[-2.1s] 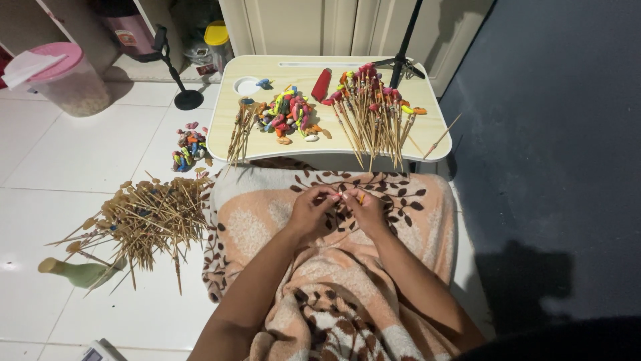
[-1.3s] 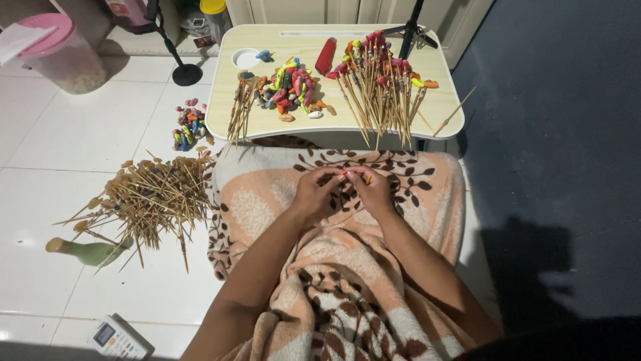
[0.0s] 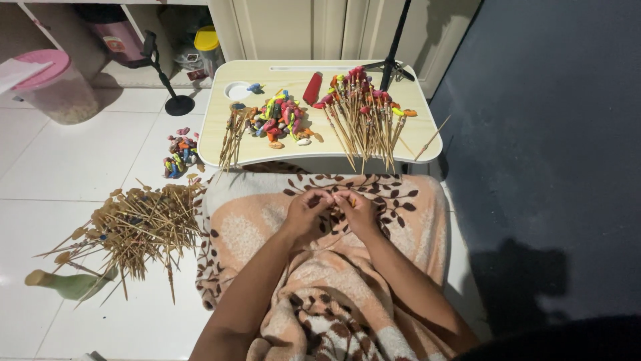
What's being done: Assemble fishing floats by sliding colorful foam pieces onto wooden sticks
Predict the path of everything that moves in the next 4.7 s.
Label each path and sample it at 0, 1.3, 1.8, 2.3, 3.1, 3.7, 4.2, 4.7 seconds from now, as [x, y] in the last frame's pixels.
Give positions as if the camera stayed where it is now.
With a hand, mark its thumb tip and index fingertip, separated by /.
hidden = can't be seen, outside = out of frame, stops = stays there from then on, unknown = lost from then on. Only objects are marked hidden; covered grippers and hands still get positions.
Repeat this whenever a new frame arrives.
small pink foam piece: [333, 197] [291, 145] hidden hidden hidden hidden hidden hidden
thin yellow-orange hand tool: [354, 202] [358, 188] [357, 191] [365, 194] [404, 126] [412, 124] hidden hidden
orange foam piece: [410, 112] [410, 112] [410, 112] [410, 112] [410, 112] [410, 112] [409, 100] [321, 133]
wooden stick with flat head: [397, 135] [397, 135] [397, 135] [397, 135] hidden hidden [415, 119] [344, 155]
left hand: [333, 202]/[331, 196] [295, 150]/[292, 143] [291, 148]/[285, 142] [296, 180]/[294, 172] [302, 190]/[302, 185] [302, 192]/[301, 186] [302, 192]/[301, 186] [302, 186]/[297, 172]
right hand: [336, 197]/[332, 194] [355, 196]/[354, 175] [354, 196]/[350, 180] [355, 191]/[356, 184] [401, 129]/[401, 132] [401, 132]/[407, 130] [410, 124]/[409, 129] [354, 171]/[350, 169]

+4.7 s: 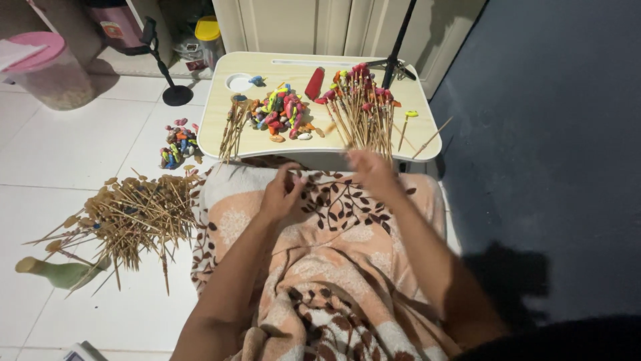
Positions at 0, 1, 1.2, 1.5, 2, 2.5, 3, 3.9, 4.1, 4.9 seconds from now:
orange foam piece: [330, 128] [319, 182] [324, 189] [325, 189] [322, 186] [325, 189] stops
wooden stick with flat head: [350, 151] [340, 163] [351, 170] [354, 171] [344, 167] [348, 167] [350, 171] [353, 171] stops
left hand: [304, 182]/[299, 168] [322, 189]/[322, 176] [330, 195]/[327, 180] [329, 196]/[328, 184] [322, 191]/[321, 179] [326, 196]/[324, 182] [324, 197]/[322, 183] [330, 199]/[326, 187] stops
right hand: [358, 168]/[354, 166] [330, 187]/[323, 176] [336, 194]/[332, 187] [333, 194]/[332, 190] [335, 192]/[336, 190] [332, 193]/[332, 191] [333, 194]/[329, 191] [334, 194]/[331, 190] [330, 198]/[328, 192] [336, 193]/[331, 189]

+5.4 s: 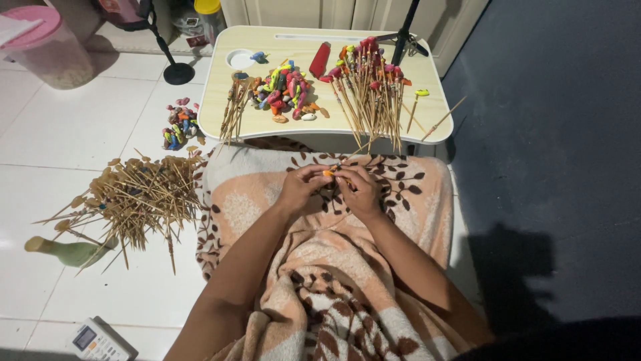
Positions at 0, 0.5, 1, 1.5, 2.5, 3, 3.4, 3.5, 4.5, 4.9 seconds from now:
thin yellow-orange hand tool: [351, 183] [340, 180] hidden hidden hidden [360, 173] [357, 168] [357, 169] hidden hidden
orange foam piece: [327, 173] [326, 175] [326, 176] [328, 178] [340, 163] [342, 167] [347, 162] [347, 162] [348, 160] [354, 168]
wooden stick with flat head: [358, 151] [362, 156] [357, 176] [363, 188] [369, 202] [373, 212] [382, 190] [392, 185] [391, 180] [391, 190]
left hand: [330, 183]/[328, 167] [331, 182]/[328, 170] [332, 184]/[330, 171] [333, 184]/[334, 171] [339, 172]/[342, 160] [339, 177]/[350, 159] [347, 167]/[352, 160] [351, 167]/[355, 161] [350, 161]/[353, 152] [348, 164]/[352, 158]
right hand: [337, 177]/[334, 173] [338, 178]/[333, 175] [339, 185]/[338, 184] [337, 185]/[337, 184] [350, 168]/[351, 172] [349, 180]/[349, 170] [364, 176]/[362, 176] [361, 174]/[360, 172] [356, 171]/[358, 166] [354, 175]/[350, 164]

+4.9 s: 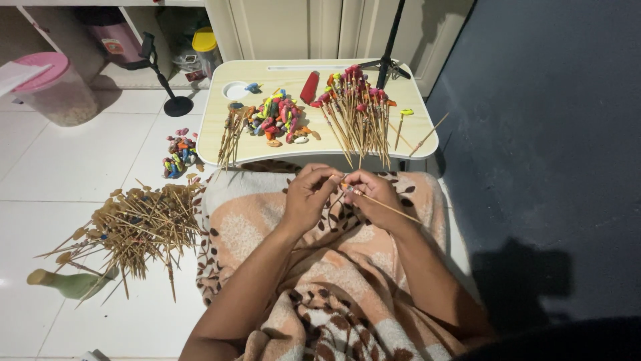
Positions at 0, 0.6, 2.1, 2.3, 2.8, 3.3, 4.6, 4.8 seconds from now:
orange foam piece: [344, 185] [339, 180] [337, 178] [334, 169] [342, 174] [346, 183] [367, 158] [367, 159]
wooden stick with flat head: [381, 204] [385, 205] [350, 174] [351, 173] [370, 204] [343, 179] [360, 157] [360, 157]
right hand: [344, 191]/[340, 181] [346, 189]/[347, 181] [354, 174]/[347, 180] [336, 186]/[338, 162] [343, 188]/[341, 169] [340, 183]/[347, 189] [377, 164]/[360, 146] [378, 164]/[361, 146]

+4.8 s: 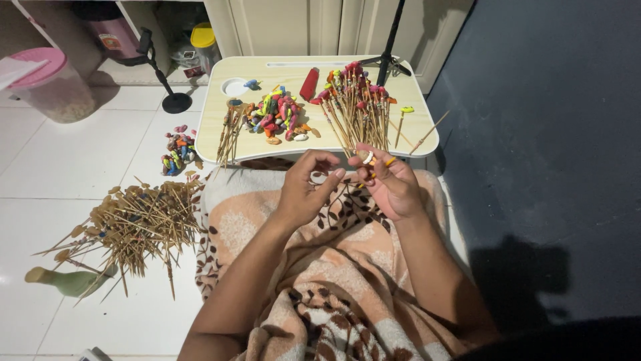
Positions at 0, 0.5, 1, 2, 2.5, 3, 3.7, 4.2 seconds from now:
thin yellow-orange hand tool: [386, 164] [380, 168] [374, 172] [374, 169] [377, 158] [383, 159] [376, 165] [363, 175]
orange foam piece: [368, 157] [359, 165] [354, 173] [357, 174] [358, 158] [365, 154] [357, 160] [343, 170]
wooden stick with flat head: [361, 155] [353, 164] [345, 173] [343, 173] [337, 161] [250, 116] [229, 124] hidden
left hand: [343, 172]/[337, 161] [352, 173]/[349, 151] [357, 183]/[356, 169] [353, 192]/[356, 159] [330, 170]/[333, 162] [254, 119]/[248, 116] [229, 117]/[224, 114] [339, 178]/[338, 168]
right hand: [378, 162]/[361, 144] [366, 165]/[353, 155] [357, 172]/[355, 172] [362, 172]/[360, 170] [361, 161]/[363, 164] [368, 157]/[370, 156] [358, 162]/[362, 160] [345, 175]/[348, 171]

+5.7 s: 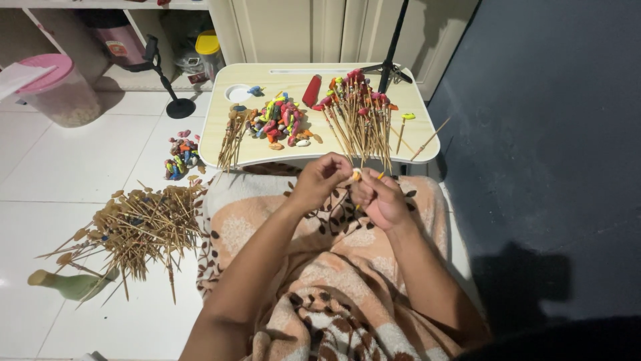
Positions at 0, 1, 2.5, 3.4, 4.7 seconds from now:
right hand: [366, 171]/[365, 183] [345, 183]/[358, 159] [350, 175]/[345, 170] [357, 174]/[356, 168] [361, 170]/[358, 165]

